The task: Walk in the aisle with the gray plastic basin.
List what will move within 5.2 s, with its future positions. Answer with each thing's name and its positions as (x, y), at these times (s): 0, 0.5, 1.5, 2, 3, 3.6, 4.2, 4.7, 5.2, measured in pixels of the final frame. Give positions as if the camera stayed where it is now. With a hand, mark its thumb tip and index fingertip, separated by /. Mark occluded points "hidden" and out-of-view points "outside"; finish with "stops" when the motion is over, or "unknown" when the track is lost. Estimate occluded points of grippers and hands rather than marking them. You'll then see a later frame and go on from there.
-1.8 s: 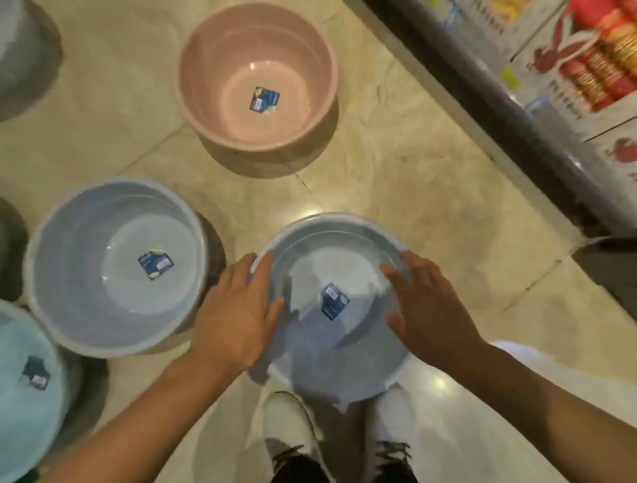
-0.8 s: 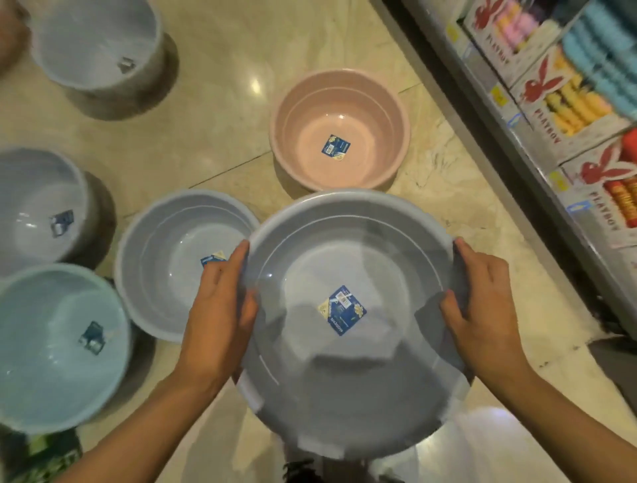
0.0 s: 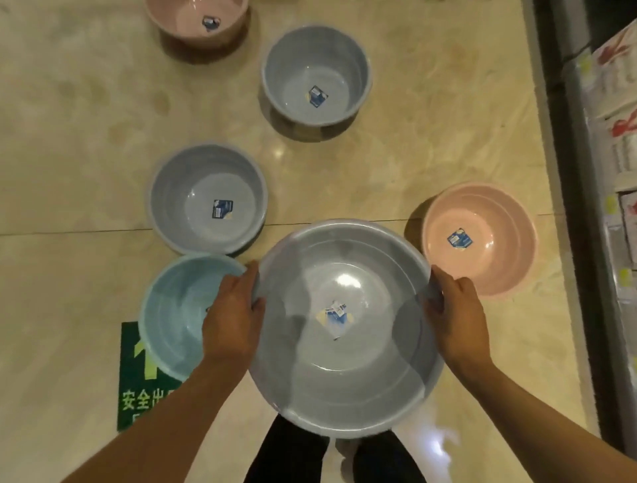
gray plastic basin: (345, 327) (320, 298) (339, 288) (242, 294) (193, 318) (165, 321) (51, 183) (169, 163) (201, 191)
left hand: (259, 295)/(254, 266) (273, 305)/(252, 275) (274, 292)/(278, 261) (158, 325)/(143, 280) (150, 340)/(132, 315) (115, 347)/(86, 322) outside (93, 165)/(88, 155) (159, 193)/(144, 155)
right hand: (427, 299)/(430, 270) (361, 284)/(371, 256) (388, 304)/(390, 273) (318, 273)/(313, 231) (245, 313)/(245, 284) (217, 319)/(229, 282) (166, 195)/(194, 137) (228, 168)/(250, 161) (236, 211)/(262, 187)

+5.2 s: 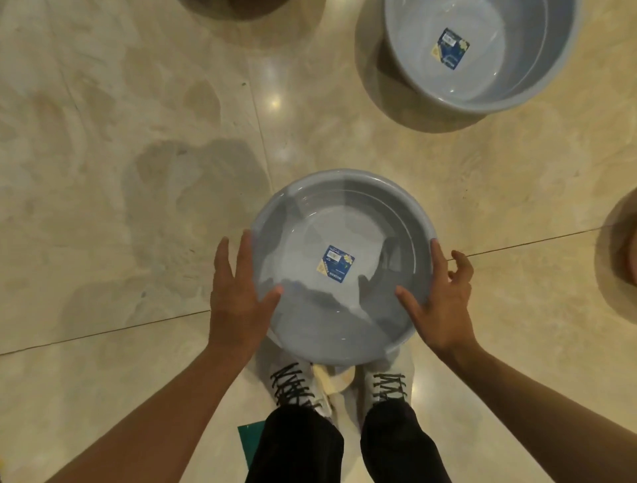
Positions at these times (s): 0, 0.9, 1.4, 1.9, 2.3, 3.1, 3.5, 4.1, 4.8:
gray plastic basin: (342, 267) (446, 121) outside outside outside outside hidden outside outside
left hand: (278, 282)/(243, 229) (259, 101)/outside outside outside outside outside unknown
right hand: (398, 287)/(434, 242) (604, 160)/outside outside outside (545, 44)/(601, 17) outside outside outside outside

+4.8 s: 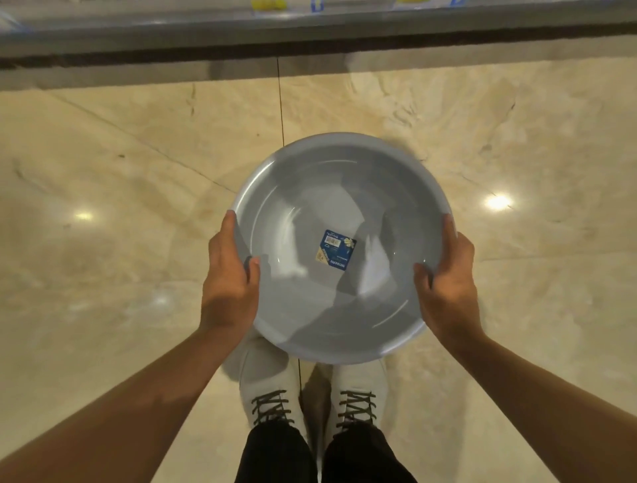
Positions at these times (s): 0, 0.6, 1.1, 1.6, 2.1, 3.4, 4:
gray plastic basin: (341, 247) (211, 245) hidden hidden outside outside outside
left hand: (253, 255)/(225, 211) outside unknown
right hand: (420, 257)/(451, 210) (400, 212)/(430, 122) unknown

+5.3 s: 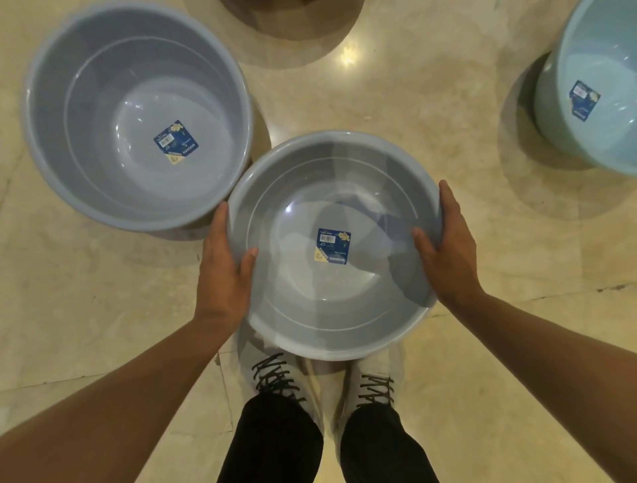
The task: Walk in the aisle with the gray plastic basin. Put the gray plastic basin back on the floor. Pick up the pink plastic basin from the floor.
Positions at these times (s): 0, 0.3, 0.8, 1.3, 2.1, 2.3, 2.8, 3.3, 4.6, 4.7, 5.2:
gray plastic basin: (334, 245) (328, 247) (149, 126) (98, 111) (165, 134) (157, 127) outside outside outside stops
left hand: (255, 244)/(222, 202) (222, 245)/(179, 189) outside outside (28, 123)/outside (7, 102)/outside unknown
right hand: (417, 227)/(446, 185) (437, 217)/(473, 162) outside (121, 6)/outside (212, 89)/(224, 38) (207, 81)/(221, 27) outside outside outside outside outside

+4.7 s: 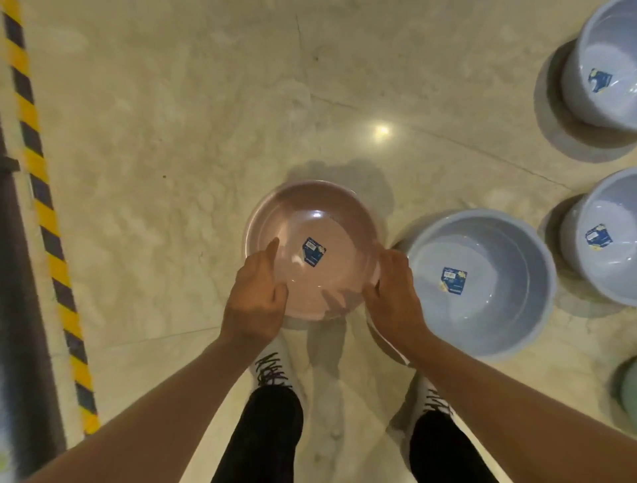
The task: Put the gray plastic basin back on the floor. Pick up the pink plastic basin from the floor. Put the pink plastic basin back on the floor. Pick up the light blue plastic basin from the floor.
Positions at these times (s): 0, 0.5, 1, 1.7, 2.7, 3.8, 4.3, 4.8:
pink plastic basin: (314, 249) (319, 251) (301, 232) (475, 271) (486, 276) stops
left hand: (280, 279)/(272, 239) (257, 251)/(242, 223) (220, 218)/(207, 188) (444, 232)/(426, 187) (553, 274)/(544, 243) outside outside outside
right hand: (370, 282)/(374, 244) (354, 233)/(375, 205) (372, 213)/(379, 183) (600, 265)/(606, 239) (623, 300)/outside outside outside outside

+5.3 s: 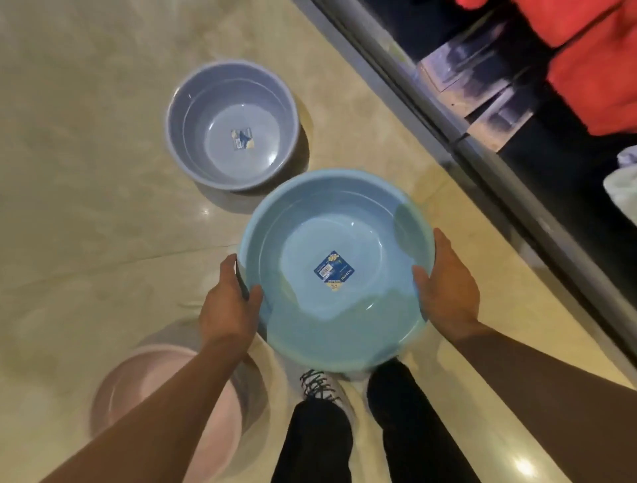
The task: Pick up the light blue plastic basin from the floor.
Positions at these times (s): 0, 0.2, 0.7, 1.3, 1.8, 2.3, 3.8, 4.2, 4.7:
light blue plastic basin: (336, 270) (327, 265) (318, 268) (304, 213) (225, 94) (218, 126) outside outside (127, 466)
left hand: (255, 286)/(234, 256) (258, 288)/(240, 273) (261, 288)/(241, 265) (207, 228)/(186, 205) (78, 97)/(60, 84) (146, 150)/(139, 152) outside outside outside
right hand: (413, 265)/(429, 237) (392, 268)/(402, 247) (370, 262)/(382, 233) (384, 204)/(397, 185) (327, 73)/(335, 51) (274, 94)/(282, 80) outside outside (107, 389)/(77, 379)

